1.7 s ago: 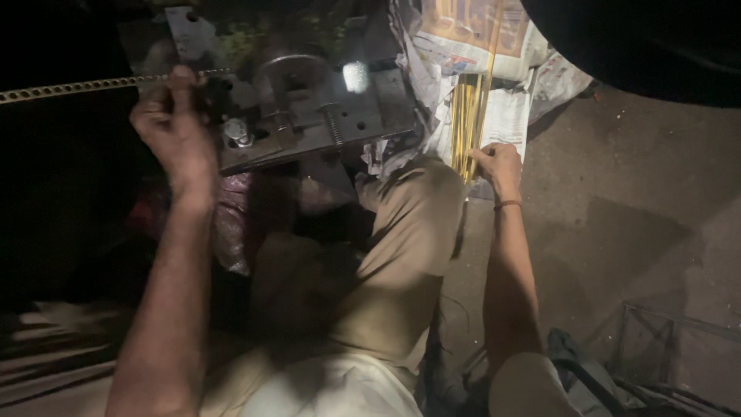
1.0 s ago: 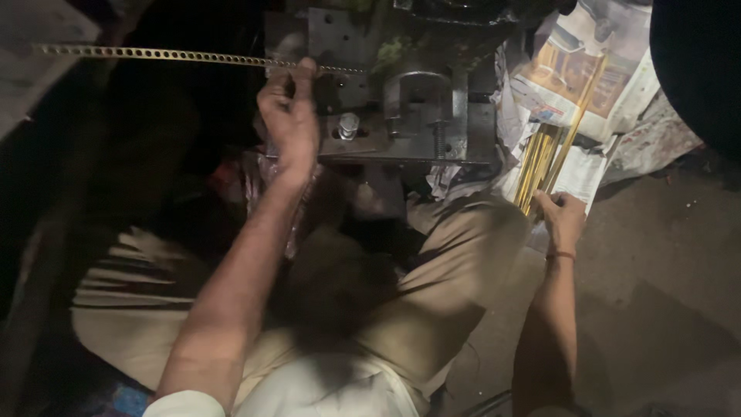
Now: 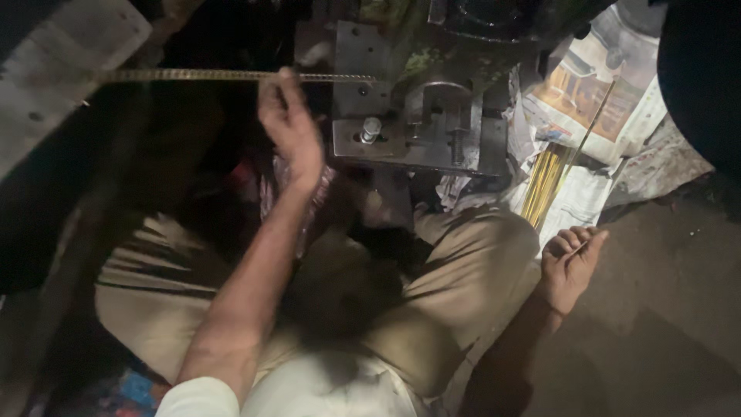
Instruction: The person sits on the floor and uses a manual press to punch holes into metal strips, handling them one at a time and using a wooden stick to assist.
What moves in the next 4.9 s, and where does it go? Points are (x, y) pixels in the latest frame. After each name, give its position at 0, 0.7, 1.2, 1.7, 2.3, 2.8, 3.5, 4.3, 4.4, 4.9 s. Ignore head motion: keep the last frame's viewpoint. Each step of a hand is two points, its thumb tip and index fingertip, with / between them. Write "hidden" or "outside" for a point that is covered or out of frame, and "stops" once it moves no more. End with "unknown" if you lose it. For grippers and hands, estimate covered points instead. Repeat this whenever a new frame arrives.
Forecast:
perforated brass strip: (243, 75) (230, 165) outside hidden hidden hidden hidden hidden hidden hidden
flat brass strip: (588, 161) (581, 182) (544, 181) (523, 220) (507, 157) (519, 153) (497, 104) (482, 75) (489, 77) (502, 81)
left hand: (284, 70)/(297, 94) (328, 162)/(338, 169) outside/(27, 116) (327, 241)/(329, 243) (261, 218)/(267, 223) (257, 215)/(262, 217) (259, 217)/(262, 220) (293, 225)/(296, 228) (293, 223)/(296, 227) (300, 227)/(302, 229)
right hand: (608, 235)/(593, 234) (564, 217)/(558, 214) (494, 182)/(496, 171) (479, 215)/(470, 212) (493, 136)/(479, 130) (504, 132)/(486, 125) (504, 96)/(494, 91) (506, 71)/(488, 66) (509, 74)/(495, 69) (518, 72)/(498, 72)

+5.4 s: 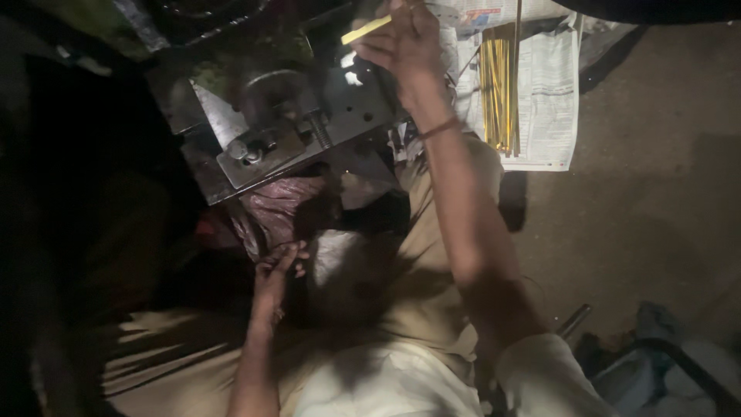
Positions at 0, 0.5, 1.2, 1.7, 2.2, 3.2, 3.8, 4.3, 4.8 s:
flat brass strip: (396, 16) (398, 17) (404, 17) (417, 13) (415, 11) (414, 8) (397, 14) (403, 12) (397, 6)
left hand: (293, 247)/(302, 245) (295, 246)/(305, 245) (301, 248)/(312, 246) (307, 248)/(318, 247) (312, 249)/(325, 247) (316, 249)/(328, 245) (321, 247)/(334, 244) (322, 249)/(337, 248) (321, 249)/(335, 249)
right hand: outside/(385, 13) (395, 4)/(400, 6) (401, 7)/(399, 13) outside/(407, 13) (415, 2)/(398, 16) outside (381, 36)/(388, 14) outside/(398, 10) outside/(391, 7)

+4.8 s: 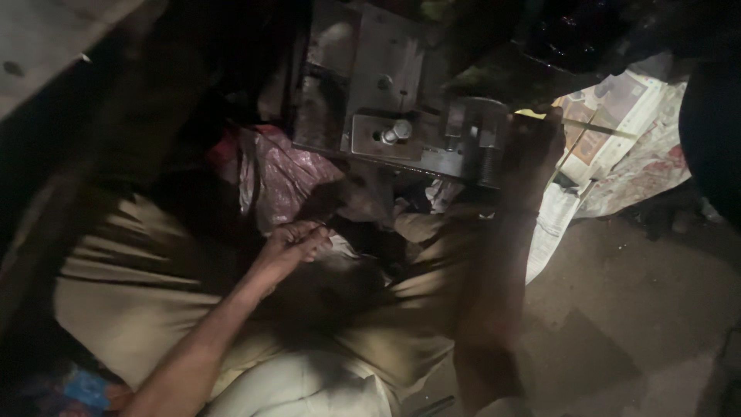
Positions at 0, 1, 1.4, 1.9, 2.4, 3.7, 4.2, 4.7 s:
flat brass strip: (537, 115) (524, 116) (518, 111) (512, 112) (508, 106) (509, 107) (496, 105) (494, 107)
left hand: (323, 233)/(327, 240) (303, 200)/(311, 203) (370, 56)/(370, 43) (396, 75)/(392, 83) (400, 69)/(389, 78) (390, 70)/(379, 76) (384, 68)/(375, 71) (384, 65)/(374, 73)
right hand: (555, 115)/(529, 111) (545, 116)/(527, 112) (543, 115)/(522, 105) (529, 110)/(516, 108) (544, 106)/(531, 103) stops

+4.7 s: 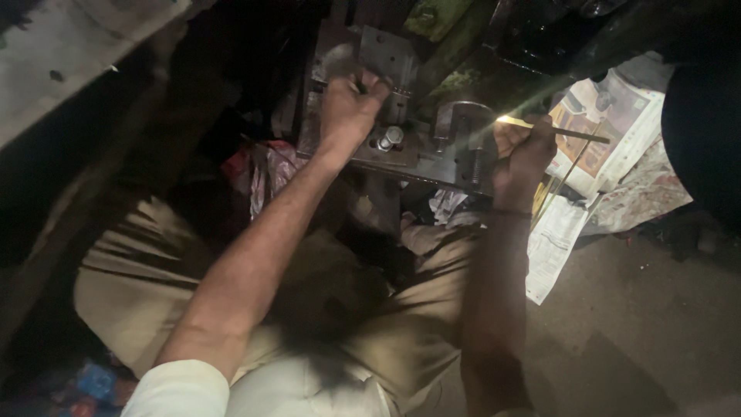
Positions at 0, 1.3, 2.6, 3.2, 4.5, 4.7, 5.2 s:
flat brass strip: (498, 117) (491, 112) (484, 112) (481, 115) (475, 111) stops
left hand: (389, 81)/(380, 88) (387, 79)/(382, 88) (392, 83)/(394, 92) (388, 81)/(390, 91) (390, 82)/(397, 98) (394, 77)/(400, 99) (398, 80)/(403, 100)

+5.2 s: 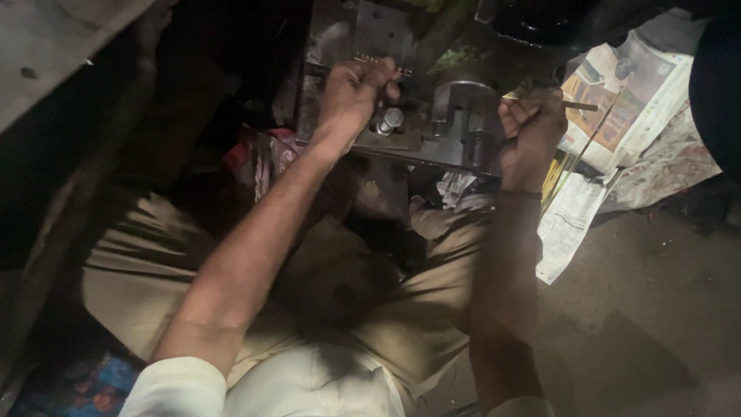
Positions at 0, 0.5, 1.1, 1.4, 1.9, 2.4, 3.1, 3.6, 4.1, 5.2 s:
flat brass strip: (477, 88) (474, 91) (472, 90) (469, 89) (471, 94) (469, 99) (479, 100) (471, 97) (463, 91) (455, 86)
left hand: (392, 60)/(399, 81) (389, 62)/(397, 78) (388, 61)/(395, 82) (395, 67)/(400, 85) (400, 69)/(400, 93) (401, 74)/(399, 88) (398, 76)/(404, 94) (401, 70)/(407, 91) (413, 68)/(413, 87) (402, 60)/(405, 78)
right hand: (562, 92)/(537, 91) (560, 97)/(538, 95) (565, 97)/(539, 95) (559, 97)/(536, 96) (554, 100)/(535, 98) (555, 110)/(532, 109) (562, 113)/(543, 110) (562, 109)/(542, 109) (547, 109)/(530, 107) (556, 112)/(543, 111)

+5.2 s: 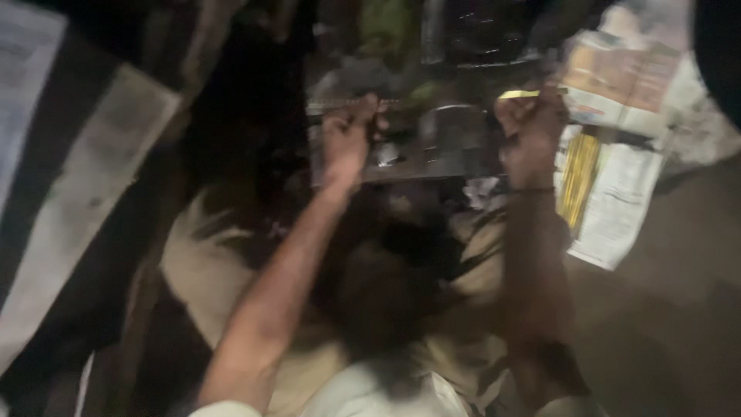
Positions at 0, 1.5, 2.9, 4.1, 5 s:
flat brass strip: (438, 100) (427, 105) (414, 108) (404, 104) (399, 109)
left hand: (375, 96)/(385, 109) (373, 106)/(382, 114) (358, 108)/(371, 118) (345, 100)/(352, 118) (373, 105)/(377, 116)
right hand: (555, 92)/(540, 94) (536, 92)/(517, 93) (520, 92)/(506, 98) (523, 91)/(512, 99) (518, 95)/(504, 99)

